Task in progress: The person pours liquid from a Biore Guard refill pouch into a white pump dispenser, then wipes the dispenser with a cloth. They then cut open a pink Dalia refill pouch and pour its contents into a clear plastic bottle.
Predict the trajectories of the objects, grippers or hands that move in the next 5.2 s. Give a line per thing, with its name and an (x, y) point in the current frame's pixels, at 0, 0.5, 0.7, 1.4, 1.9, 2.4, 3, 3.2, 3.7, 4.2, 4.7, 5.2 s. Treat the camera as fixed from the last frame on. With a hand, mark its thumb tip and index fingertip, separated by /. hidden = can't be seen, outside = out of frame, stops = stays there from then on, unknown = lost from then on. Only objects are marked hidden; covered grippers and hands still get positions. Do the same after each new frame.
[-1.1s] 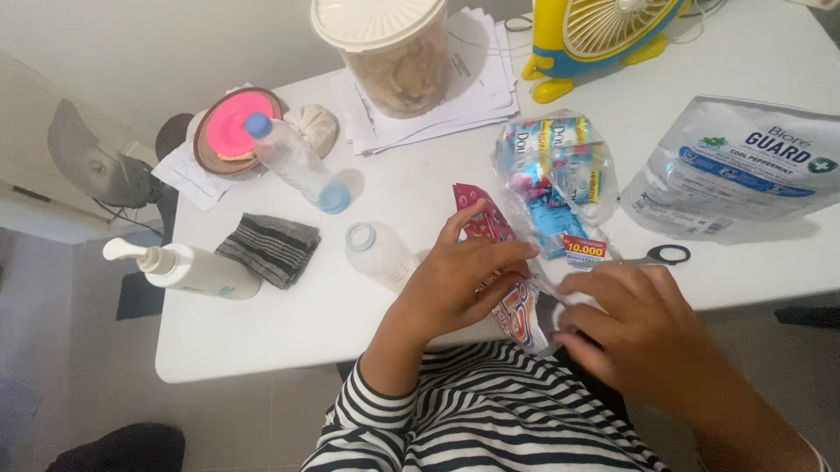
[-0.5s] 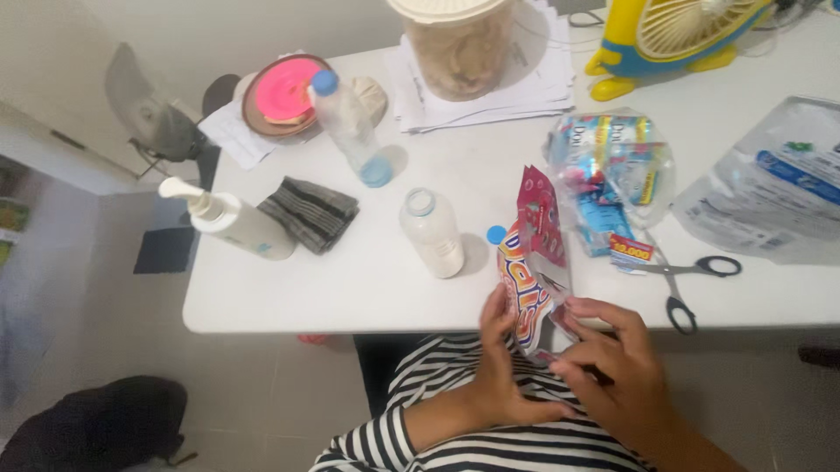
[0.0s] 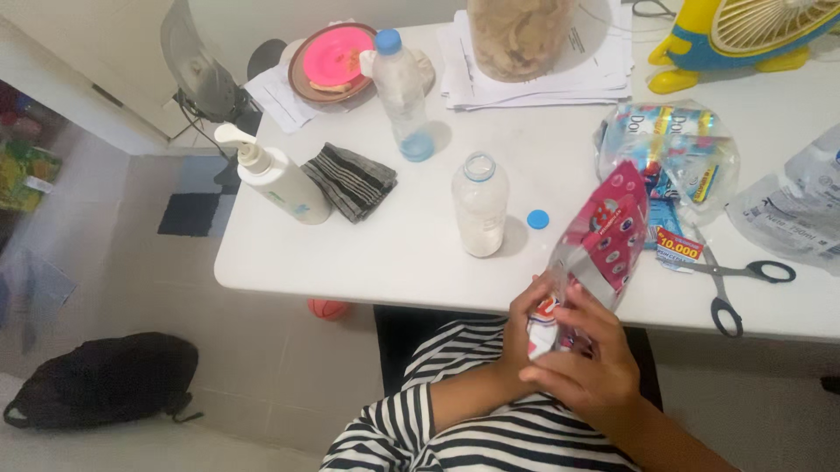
pink Daia refill pouch: (593, 260) (630, 226) (665, 199) (704, 160) (646, 48) (605, 56) (593, 63) (594, 65) stops
left hand: (577, 339)/(540, 286) (560, 302)/(557, 254) (579, 277)/(594, 235) (563, 216)/(558, 210) (482, 119)/(496, 100) (467, 132)/(478, 122) (464, 142)/(471, 138) (463, 142)/(472, 139) (458, 148)/(470, 144) (458, 149)/(472, 141) stops
right hand: (523, 377)/(542, 358) (620, 357)/(688, 308) (660, 333)/(625, 267) (704, 279)/(687, 226) (703, 166)/(694, 106) (698, 142)/(688, 98) (702, 136)/(703, 97) (702, 136)/(704, 98) (709, 136)/(711, 101) (710, 136)/(714, 105) stops

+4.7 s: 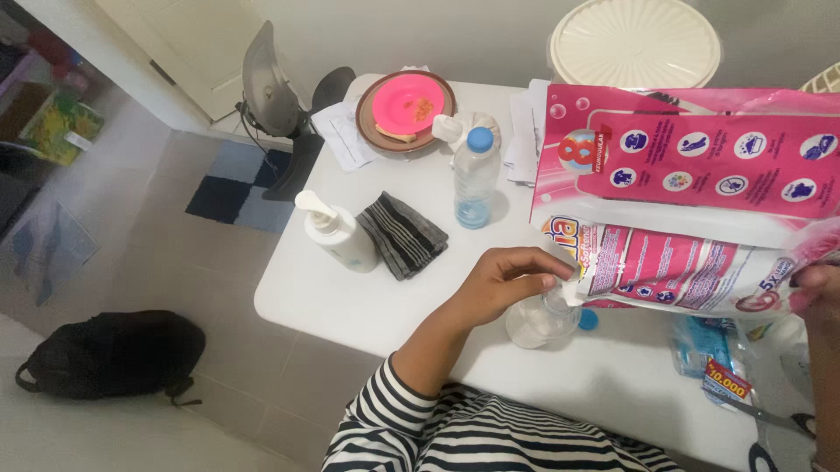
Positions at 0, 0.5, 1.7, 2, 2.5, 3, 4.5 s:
left hand: (551, 282)/(567, 275) (550, 286)/(565, 279) (550, 286)/(562, 280) (549, 287)/(563, 281) (546, 285)/(560, 281) (549, 289)/(564, 280) (467, 318)/(461, 299)
right hand: (788, 282)/(795, 252) (786, 280)/(791, 254) (792, 275)/(787, 255) (789, 273)/(787, 238) (792, 269)/(785, 234) (781, 268)/(757, 215) unknown

